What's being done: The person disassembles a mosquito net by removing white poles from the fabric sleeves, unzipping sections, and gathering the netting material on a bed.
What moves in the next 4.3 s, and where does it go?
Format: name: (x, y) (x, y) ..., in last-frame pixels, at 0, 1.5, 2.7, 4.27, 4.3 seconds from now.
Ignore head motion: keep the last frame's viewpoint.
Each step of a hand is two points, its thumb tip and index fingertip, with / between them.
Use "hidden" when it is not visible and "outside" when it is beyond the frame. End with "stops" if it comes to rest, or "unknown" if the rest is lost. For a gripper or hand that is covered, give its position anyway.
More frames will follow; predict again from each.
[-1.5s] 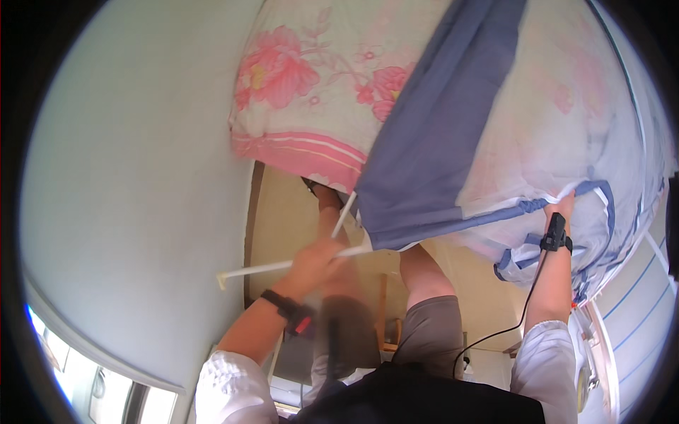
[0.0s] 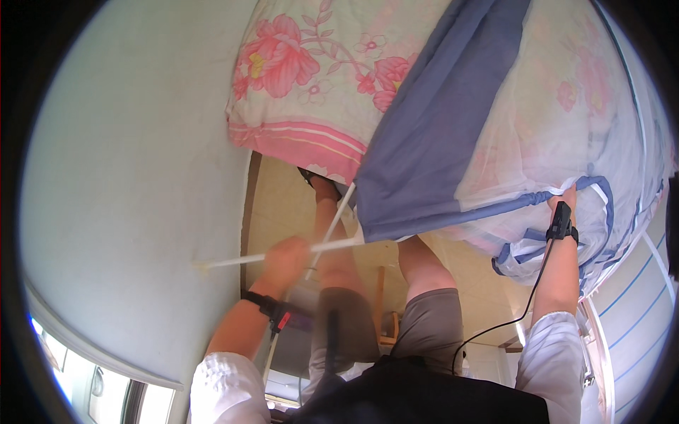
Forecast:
white mosquito net with blue trim: (520, 138) (538, 140) (578, 162) (536, 147) (536, 146)
short white pole with corner connector: (278, 254) (333, 30) stops
left hand: (313, 251)/(306, 248) (368, 197)/(369, 189) (437, 227)/(431, 222) (507, 205)/(500, 199) (507, 204)/(501, 198)
right hand: (573, 182)/(562, 177) (566, 183)/(558, 173) (560, 192)/(552, 186) (558, 184)/(549, 185) (555, 182)/(546, 184)

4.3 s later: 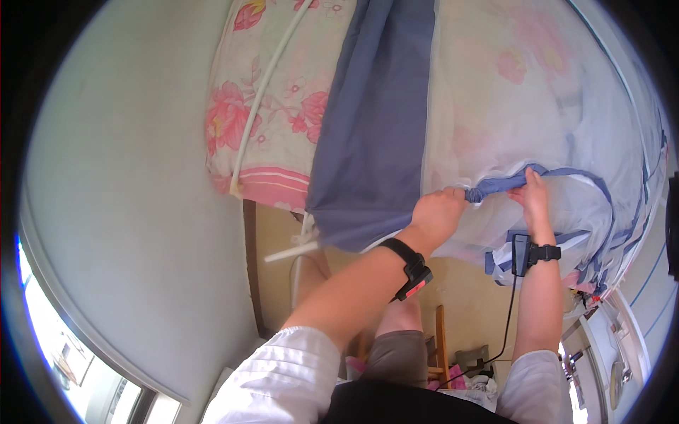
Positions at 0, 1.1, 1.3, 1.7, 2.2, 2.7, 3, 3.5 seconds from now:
white mosquito net with blue trim: (477, 132) (478, 123) (466, 115) (486, 98) (467, 100) (467, 100) (467, 100) (472, 117)
short plain white pole: (291, 252) (287, 273) (287, 283) (265, 210) (288, 71) (330, 76) (313, 70) (295, 99)
long white pole: (297, 278) (297, 278) (297, 278) (297, 278) (297, 278) (297, 278) (297, 278) (285, 246)
left hand: (464, 205)/(456, 200) (246, 304)/(241, 304) (245, 309)/(239, 310) (230, 315)/(228, 319) (249, 171)/(247, 158) (273, 191)/(271, 175) (261, 153)/(258, 134) (299, 232)/(298, 223)
right hand: (529, 169)/(520, 174) (529, 186)/(508, 196) (428, 165)/(421, 183) (488, 138)/(475, 144) (369, 163)/(370, 175) (270, 143)/(286, 130) (287, 158)/(298, 147) (343, 211)/(345, 204)

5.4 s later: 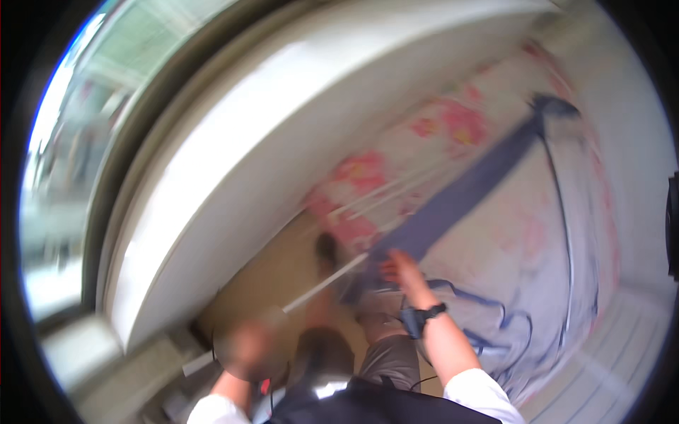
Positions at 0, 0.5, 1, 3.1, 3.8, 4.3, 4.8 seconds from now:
long white pole: (318, 287) (210, 402) outside hidden hidden hidden outside
left hand: (275, 328)/(265, 329) (229, 377)/(215, 381) (181, 392)/(168, 394) unknown
right hand: (396, 252)/(389, 256) (432, 289)/(426, 288) (420, 339)/(416, 334) unknown

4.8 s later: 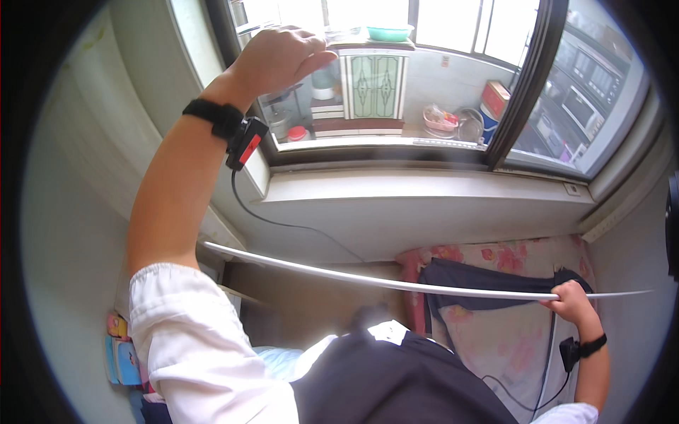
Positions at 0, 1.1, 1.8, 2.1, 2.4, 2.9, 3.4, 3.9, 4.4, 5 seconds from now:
long white pole: (446, 290) (422, 272) (508, 257) (561, 274) (597, 290) (591, 286) (604, 287) (517, 289) (500, 287) (500, 281)
left hand: (331, 59)/(316, 54) (417, 268)/(457, 267) (455, 250)/(426, 245) (492, 270)/(455, 276) (512, 286)/(481, 299) (459, 272)/(460, 264) (459, 266)/(459, 263) (463, 267)/(470, 258) (459, 271)/(436, 258) (452, 264)/(420, 248)
right hand: (544, 303)/(559, 303) (511, 353)/(533, 356) (564, 259)/(571, 273) (618, 242)/(625, 263) (653, 255)/(660, 265) (603, 287)/(605, 284) (584, 295)/(596, 287) (565, 320)/(575, 320) (549, 322)/(559, 326) (551, 314)/(564, 317)

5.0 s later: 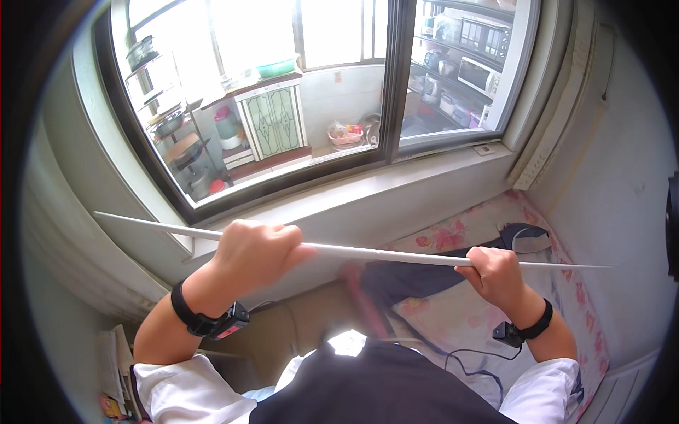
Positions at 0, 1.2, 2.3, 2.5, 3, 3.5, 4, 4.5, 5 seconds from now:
long white pole: (371, 254) (302, 174) (174, 224) (176, 228) (153, 186) (162, 196) (168, 200) (201, 224) (393, 318)
left hand: (311, 253)/(282, 250) (267, 231)/(204, 205) (178, 223)/(180, 220) (183, 236)/(183, 234) (179, 219)/(180, 217) (183, 219)/(183, 215) (182, 215)/(182, 215) (177, 221)/(168, 224) (290, 245)/(281, 238)
right hand: (457, 267)/(477, 264) (424, 292)/(442, 312) (324, 234)/(319, 223) (336, 243)/(332, 235) (331, 248)/(328, 245) (336, 247)/(333, 247) (341, 250)/(339, 251) (389, 283)/(386, 285) (443, 332)/(439, 336)

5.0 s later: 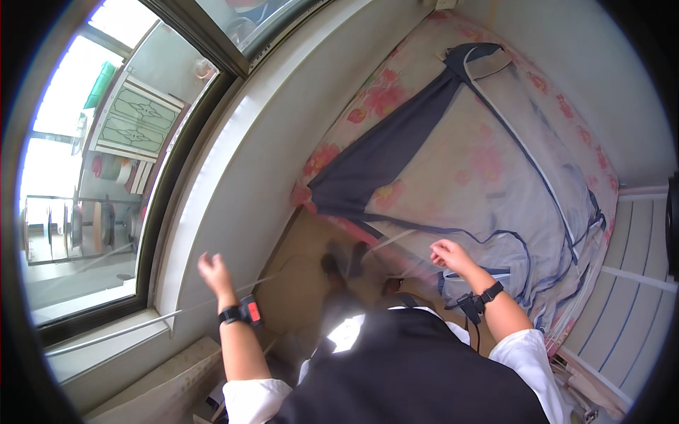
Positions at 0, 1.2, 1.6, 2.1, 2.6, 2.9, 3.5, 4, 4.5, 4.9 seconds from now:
white mosquito net with blue trim: (472, 185) (437, 180) (450, 187) (504, 199) (496, 200) (480, 203) (443, 217) (454, 216) (450, 208) (457, 205)
left hand: (215, 257)/(204, 256) (332, 210)/(329, 204) (376, 242)/(377, 238) (342, 190)/(339, 179) (373, 215)/(373, 206) (387, 205)/(379, 199) (404, 178)/(409, 168) (408, 207)/(411, 201) (430, 198)/(433, 197) (411, 206)/(418, 201)
right hand: (433, 246)/(431, 250) (381, 214)/(371, 219) (395, 219)/(391, 221) (444, 271)/(449, 280) (433, 224)/(434, 224) (381, 231)/(384, 224) (451, 283)/(459, 279) (416, 255)/(417, 251) (432, 226)/(439, 222) (431, 224)/(436, 219)

